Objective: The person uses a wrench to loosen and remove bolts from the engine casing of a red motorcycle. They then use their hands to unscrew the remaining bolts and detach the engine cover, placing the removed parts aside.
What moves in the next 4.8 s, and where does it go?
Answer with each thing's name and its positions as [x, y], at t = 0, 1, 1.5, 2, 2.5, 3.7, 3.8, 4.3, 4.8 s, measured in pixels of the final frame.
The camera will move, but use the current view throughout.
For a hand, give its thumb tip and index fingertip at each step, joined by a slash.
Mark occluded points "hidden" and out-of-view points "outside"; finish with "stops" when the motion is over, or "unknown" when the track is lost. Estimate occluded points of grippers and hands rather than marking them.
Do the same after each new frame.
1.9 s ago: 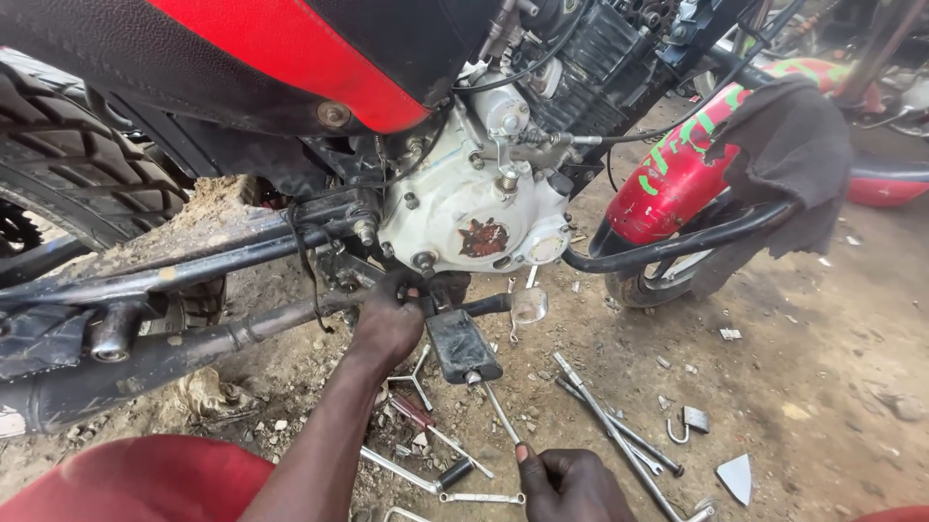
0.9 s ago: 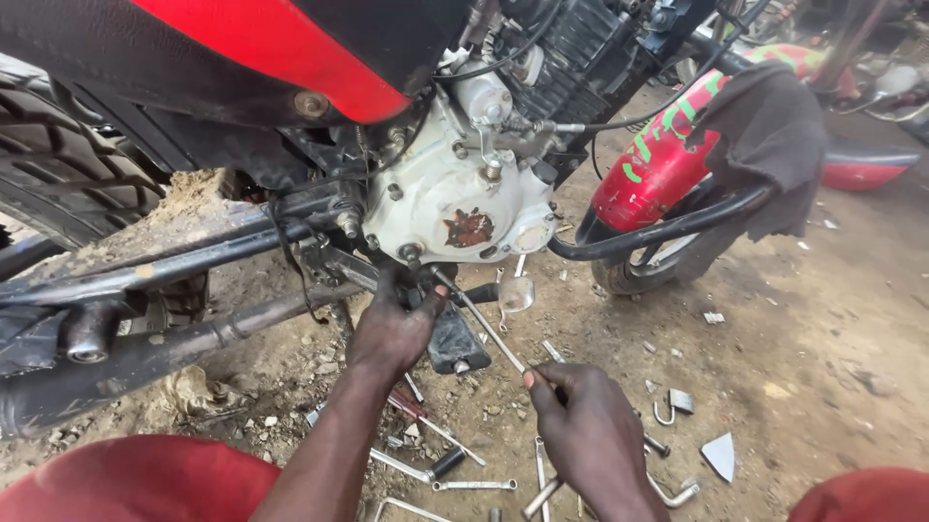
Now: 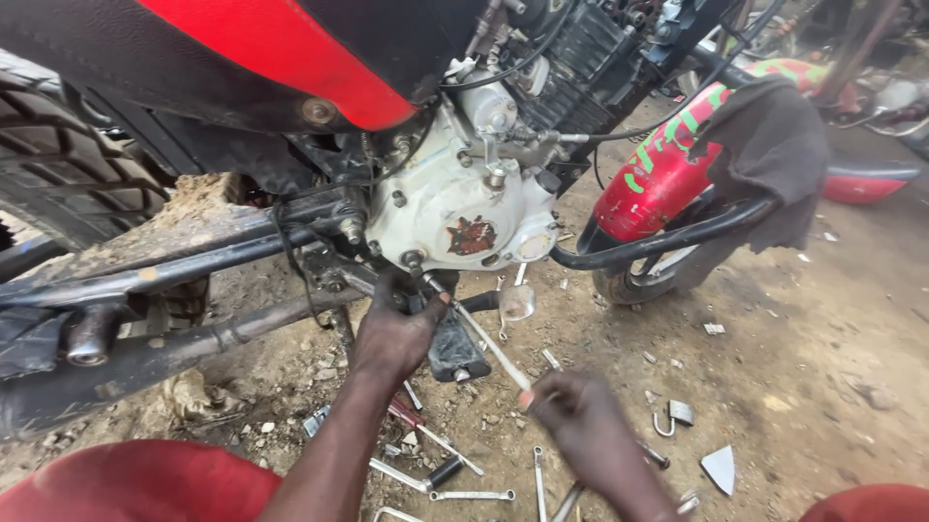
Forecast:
T-handle socket wrench: [504, 360] [481, 426] stops
red-handled screwdriver: [427, 431] [429, 431] [469, 389] [519, 336] [494, 308] [495, 312] [495, 308] [485, 313] [494, 311]
right hand: [519, 400]/[518, 412] [401, 419]/[388, 400] [460, 361]/[465, 359] [558, 356]/[560, 352] [532, 327]/[530, 327] [551, 317]/[564, 328] [550, 312]/[563, 322] [544, 325]/[556, 334] [533, 310]/[547, 321]

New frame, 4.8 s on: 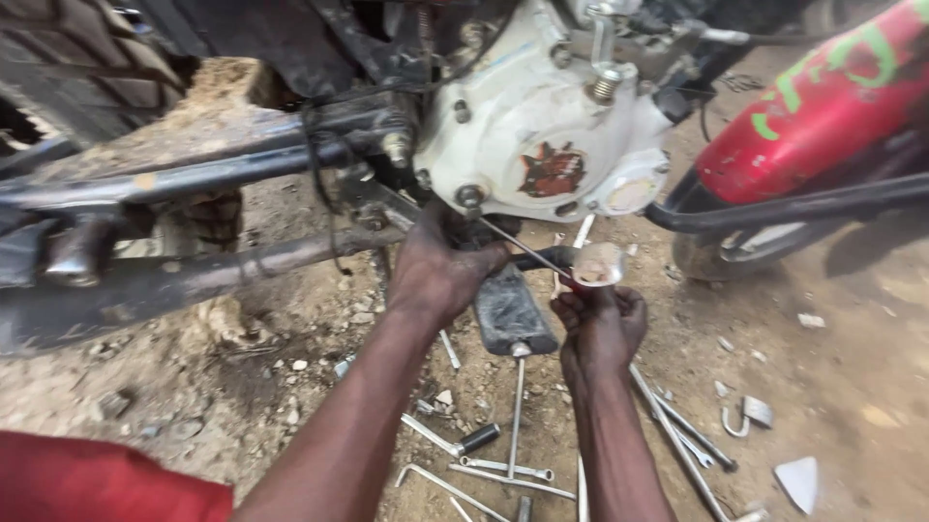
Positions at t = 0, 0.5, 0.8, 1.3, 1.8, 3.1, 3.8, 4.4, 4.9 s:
T-handle socket wrench: [517, 412] [517, 412] [517, 412] [517, 412] [517, 412] [517, 412] [517, 412] [535, 370] [427, 349]
red-handled screwdriver: [556, 270] [547, 286] [550, 275] [547, 266] [556, 268] [547, 378] [529, 388] [510, 397] hidden
left hand: [519, 256]/[476, 223] [512, 246]/[456, 204] [516, 241]/[465, 201] [512, 249]/[462, 196] [514, 264]/[460, 218] [474, 243]/[476, 241] [473, 248]/[476, 239] [482, 233]/[474, 234] [394, 258]/[400, 266]
right hand: [602, 273]/[618, 289] [589, 303]/[604, 316] [583, 293]/[606, 304] [581, 297]/[600, 292] [590, 278]/[602, 281] [581, 385]/[584, 390] [507, 414]/[514, 425] [527, 389]/[528, 380] [422, 445]/[429, 453]

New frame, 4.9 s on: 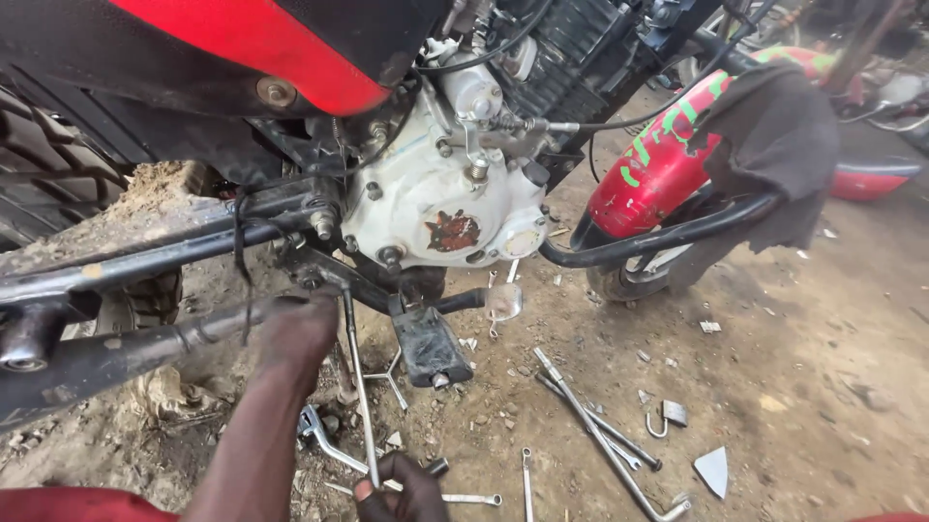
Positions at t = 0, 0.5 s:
left hand: [325, 317]/[329, 324] [369, 315]/[382, 336]

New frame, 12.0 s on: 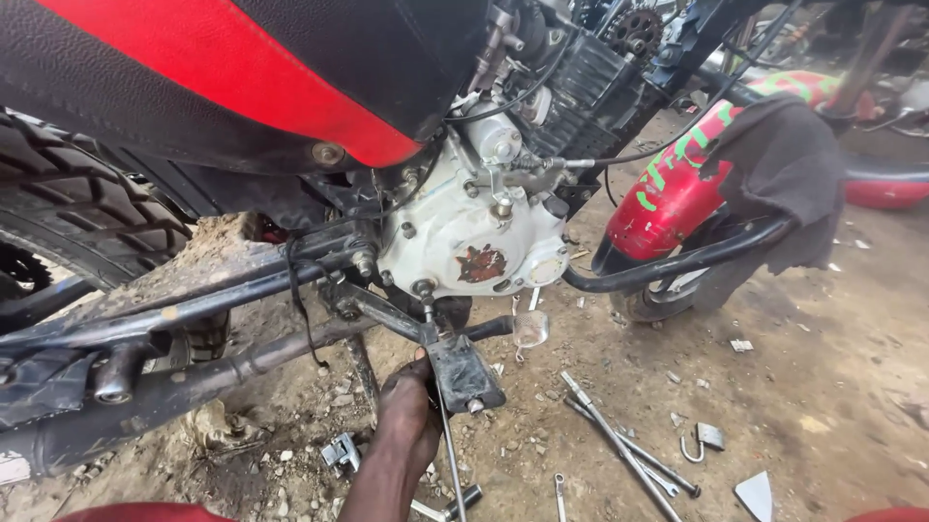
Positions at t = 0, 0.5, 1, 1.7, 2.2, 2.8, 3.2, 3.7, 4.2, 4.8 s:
T-handle socket wrench: [446, 423] [437, 433] [424, 391] [405, 330] stops
left hand: [430, 385]/[440, 360] [427, 365]/[432, 368] [427, 371]/[434, 378] [429, 333]/[436, 334] [431, 334]/[439, 356] [434, 334]/[441, 360] [434, 335]/[439, 367] [436, 328]/[446, 346] stops

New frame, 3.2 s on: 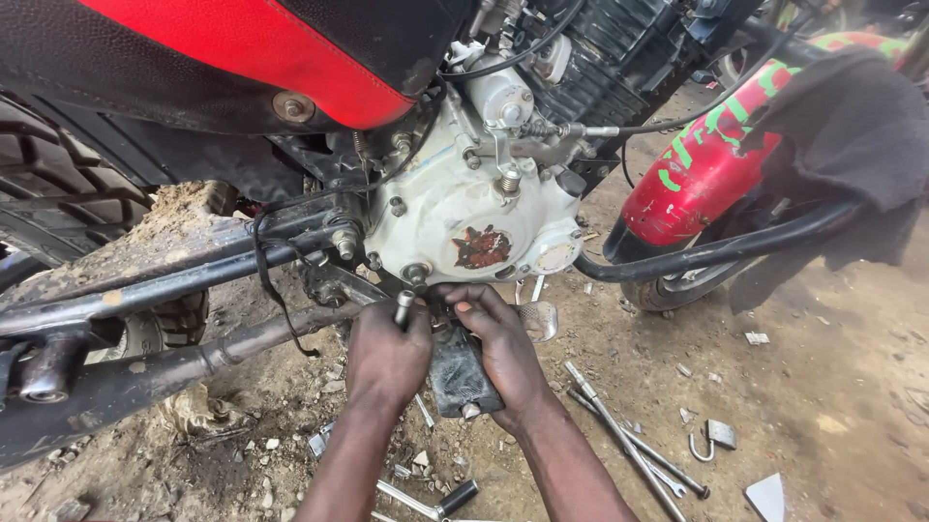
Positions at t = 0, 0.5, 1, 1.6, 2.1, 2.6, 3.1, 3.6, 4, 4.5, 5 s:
T-handle socket wrench: [401, 316] [408, 312] [405, 310] [404, 310] [404, 311] [402, 311] [402, 311] [397, 313] [380, 375] [371, 391] [621, 311]
left hand: [430, 318]/[434, 353] [431, 311]/[442, 331] [429, 305]/[445, 322] [426, 309]/[441, 326] [426, 298]/[434, 299] [422, 295]/[431, 294] [421, 301]/[419, 286] [428, 303]/[438, 296] [390, 299]/[399, 313] [363, 328]/[382, 306] [674, 299]/[640, 294]
right hand: [457, 303]/[444, 296] [457, 309]/[449, 291] [451, 313]/[438, 290] [457, 322]/[450, 291] [455, 316]/[445, 285] [452, 325]/[443, 291] [454, 323]/[451, 285] [452, 322]/[442, 289] [458, 322]/[431, 295] [396, 296]/[369, 289] [573, 295]/[552, 290]

